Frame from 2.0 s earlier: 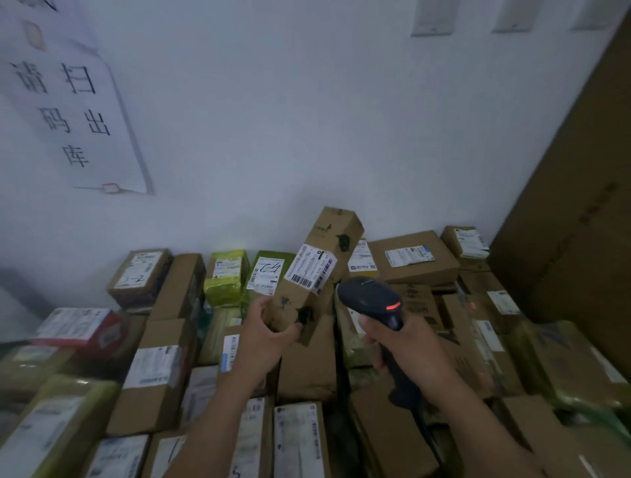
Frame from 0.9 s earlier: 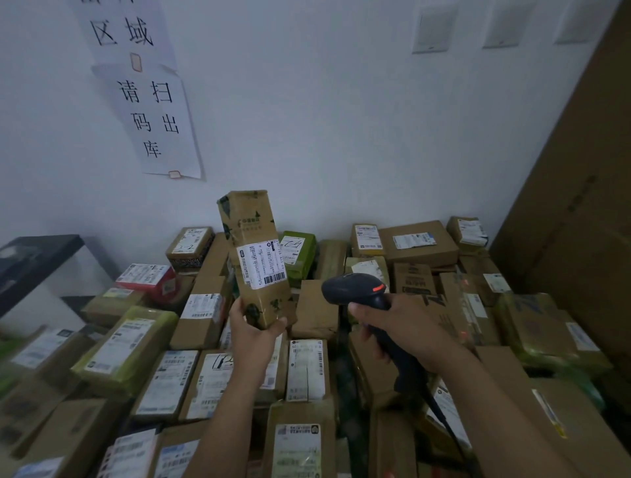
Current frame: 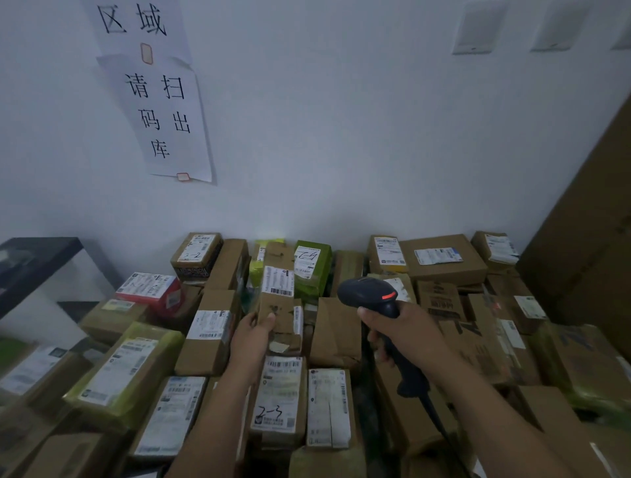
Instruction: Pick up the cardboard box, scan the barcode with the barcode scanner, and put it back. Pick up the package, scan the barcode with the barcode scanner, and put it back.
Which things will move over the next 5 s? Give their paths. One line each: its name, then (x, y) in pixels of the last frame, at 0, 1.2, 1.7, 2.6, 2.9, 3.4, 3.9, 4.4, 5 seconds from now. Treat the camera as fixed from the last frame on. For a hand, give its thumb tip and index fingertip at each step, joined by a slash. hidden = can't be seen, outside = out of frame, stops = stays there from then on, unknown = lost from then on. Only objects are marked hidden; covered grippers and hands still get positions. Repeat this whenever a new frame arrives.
black barcode scanner: (378, 307) (401, 274) (401, 273) (457, 269) (458, 273) (448, 267) (428, 257) (411, 263) (402, 269)
long yellow-taped package: (347, 269) (349, 266) (351, 259) (352, 251) (350, 263) (347, 268) (336, 245) (348, 224) (349, 259)
left hand: (274, 313)/(269, 312) (363, 280)/(342, 270) (364, 277)/(330, 260) (350, 273)/(321, 241) (346, 283)/(317, 250) (344, 290)/(313, 255) (345, 264)/(309, 240) (362, 246)/(327, 226) (349, 275)/(348, 270)
right hand: (359, 311)/(369, 329) (390, 273)/(390, 283) (389, 271)/(390, 282) (439, 267)/(440, 280) (438, 272)/(437, 286) (429, 265)/(428, 288) (410, 255)/(412, 275) (397, 262)/(399, 275) (390, 271)/(391, 278)

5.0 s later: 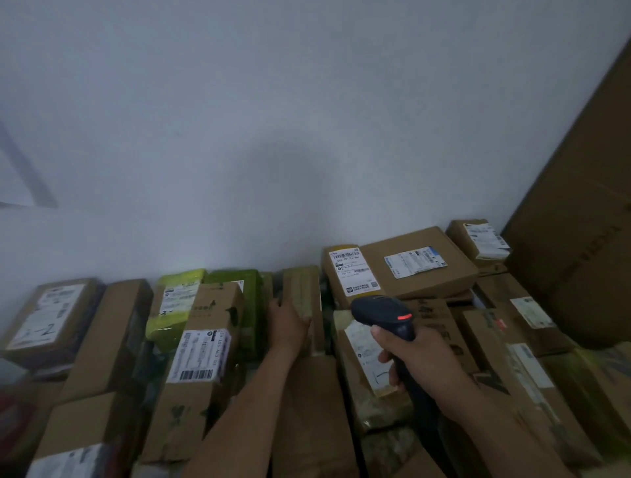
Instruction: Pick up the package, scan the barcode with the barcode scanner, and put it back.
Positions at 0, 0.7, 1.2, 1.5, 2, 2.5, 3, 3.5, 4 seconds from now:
black barcode scanner: (390, 323) (350, 345) (392, 322) (399, 330) (417, 379) (432, 445) outside outside outside
long narrow printed cardboard box: (197, 365) (210, 344) (289, 263) (301, 291) (308, 304) stops
long yellow-taped package: (302, 304) (305, 329) (305, 329) hidden hidden hidden hidden hidden hidden
brown cardboard box with 1927 sticker: (314, 416) (314, 416) (314, 416) (314, 416) (313, 409) (305, 390) (294, 395) (302, 382) (270, 401)
left hand: (305, 313)/(302, 305) (234, 365)/(186, 335) (306, 285)/(274, 259) (317, 306)/(291, 290) (321, 398)/(277, 362) (356, 438)/(267, 403) (337, 465)/(284, 442) (330, 473)/(264, 437) outside
right hand: (372, 329)/(375, 340) (328, 354)/(342, 381) (371, 327)/(373, 339) (379, 334)/(382, 348) (392, 385)/(407, 419) (406, 454)/outside outside outside outside

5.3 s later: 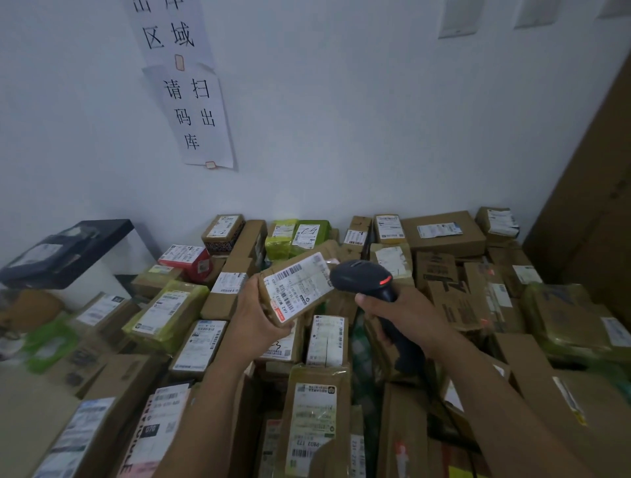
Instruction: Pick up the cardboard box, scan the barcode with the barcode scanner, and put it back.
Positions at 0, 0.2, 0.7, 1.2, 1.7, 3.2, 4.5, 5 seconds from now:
black barcode scanner: (372, 289) (367, 296) (366, 288) (370, 272) (348, 262) (397, 274) (376, 283) (377, 280)
brown cardboard box with 1927 sticker: (299, 283) (296, 285) (301, 285) (288, 272) (280, 256) (288, 256) stops
small cardboard box with black drawing: hidden hidden (340, 305) (340, 305) (340, 305) (347, 289) (328, 265) (330, 270)
left hand: (297, 328)/(271, 277) (292, 329)/(263, 280) (298, 328)/(268, 275) (291, 311)/(256, 270) (300, 293)/(266, 257) (358, 308)/(333, 285) (315, 285)/(305, 266) (315, 286)/(308, 268)
right hand: (357, 297)/(364, 306) (352, 306)/(364, 319) (354, 297)/(365, 313) (358, 279)/(369, 298) (335, 268)/(342, 274) (386, 276)/(390, 290) (363, 292)/(370, 286) (364, 292)/(371, 288)

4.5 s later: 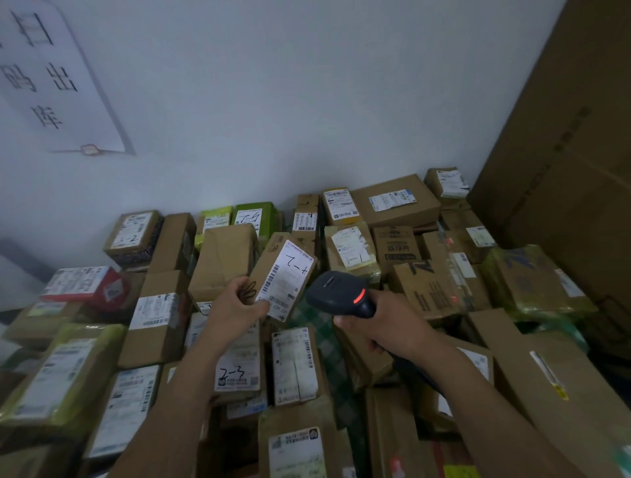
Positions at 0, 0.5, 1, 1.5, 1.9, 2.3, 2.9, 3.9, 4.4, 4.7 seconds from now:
black barcode scanner: (349, 302) (352, 303) (360, 286) (369, 284) (374, 271) (373, 277) (348, 278) (373, 277) (360, 284) (343, 301)
brown cardboard box with 1927 sticker: (224, 262) (224, 262) (224, 262) (224, 262) (224, 262) (224, 262) (228, 255) (295, 278) (303, 290) (303, 290)
small cardboard box with black drawing: (281, 276) (285, 284) (306, 285) (332, 274) (301, 278) (304, 286) (309, 290) hidden hidden hidden
flat box marked 2-3: (240, 363) (240, 363) (240, 363) (240, 363) (240, 363) (240, 363) (240, 363) (240, 363) (227, 366) (236, 363)
left hand: (269, 303)/(251, 279) (269, 306)/(256, 281) (298, 306)/(280, 285) (325, 298)/(315, 283) (316, 304)/(288, 283) (324, 312)/(293, 293) (262, 267)/(231, 244) (323, 303)/(284, 295) (299, 304)/(284, 292) (253, 357)/(219, 329)
right hand: (335, 319)/(341, 306) (337, 321)/(346, 315) (343, 288)/(348, 289) (356, 283)/(353, 289) (361, 277)/(361, 276) (360, 281)/(358, 283) (335, 287)/(335, 284) (360, 285)/(359, 283) (346, 294)/(347, 290) (328, 313)/(328, 309)

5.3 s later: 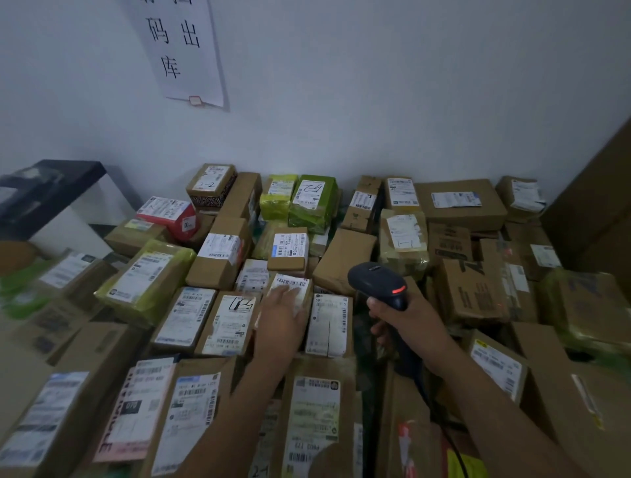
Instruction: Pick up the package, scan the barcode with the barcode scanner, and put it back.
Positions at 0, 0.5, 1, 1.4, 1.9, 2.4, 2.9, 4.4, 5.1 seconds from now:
black barcode scanner: (385, 294) (404, 315) (413, 310) (435, 312) (427, 339) (423, 347) (487, 328) (380, 403) (416, 388)
small box with large creased white label: (328, 325) (334, 317) (355, 288) (356, 287) (304, 294) (308, 301) (374, 300) (425, 304) (425, 304)
box package wrapped in yellowish plastic: (315, 419) (315, 419) (315, 419) (315, 419) (315, 419) (315, 419) (315, 419) (317, 421) (328, 367)
left hand: (302, 306)/(297, 288) (363, 345)/(304, 307) (385, 319)/(336, 293) (348, 316)/(327, 282) (285, 306)/(272, 279) (287, 311)/(271, 281) (352, 304)/(337, 292) (314, 427)/(311, 420) (298, 442)/(278, 364)
right hand: (367, 301)/(370, 304) (387, 318)/(390, 323) (396, 311)/(394, 306) (417, 319)/(415, 320) (409, 358)/(420, 353) (408, 364)/(414, 357) (467, 339)/(478, 362) (357, 412)/(357, 402) (390, 389)/(390, 400)

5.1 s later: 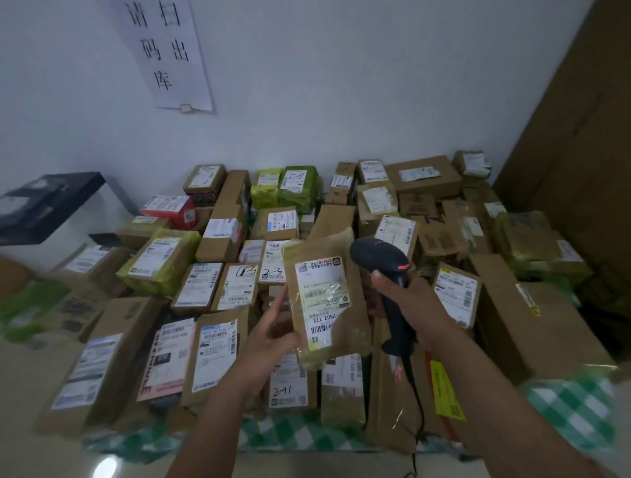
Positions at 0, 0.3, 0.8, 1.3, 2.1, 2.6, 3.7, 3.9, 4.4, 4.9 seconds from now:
black barcode scanner: (386, 271) (366, 299) (363, 305) (385, 299) (423, 313) (411, 300) (399, 290) (398, 289) (375, 309) (375, 305)
box package wrapped in yellowish plastic: (325, 298) (270, 270) (269, 273) (299, 285) (408, 376) stops
small square cardboard box with barcode label: (325, 294) (325, 294) (325, 294) (325, 294) (325, 294) (324, 294) (334, 279) (335, 279) (259, 285) (273, 284)
left hand: (307, 335)/(285, 285) (273, 307)/(237, 269) (273, 307)/(236, 267) (294, 317)/(265, 277) (380, 339)/(373, 327) (356, 308)/(305, 300) (331, 310)/(309, 285) (329, 318)/(298, 283) (287, 313)/(244, 295) (294, 313)/(260, 299)
right hand: (368, 272)/(370, 287) (349, 303)/(359, 322) (347, 313)/(356, 324) (369, 304)/(380, 326) (406, 317)/(413, 328) (397, 305)/(406, 323) (389, 290)/(376, 302) (384, 288)/(375, 301) (358, 315)/(370, 334) (359, 312)/(367, 326)

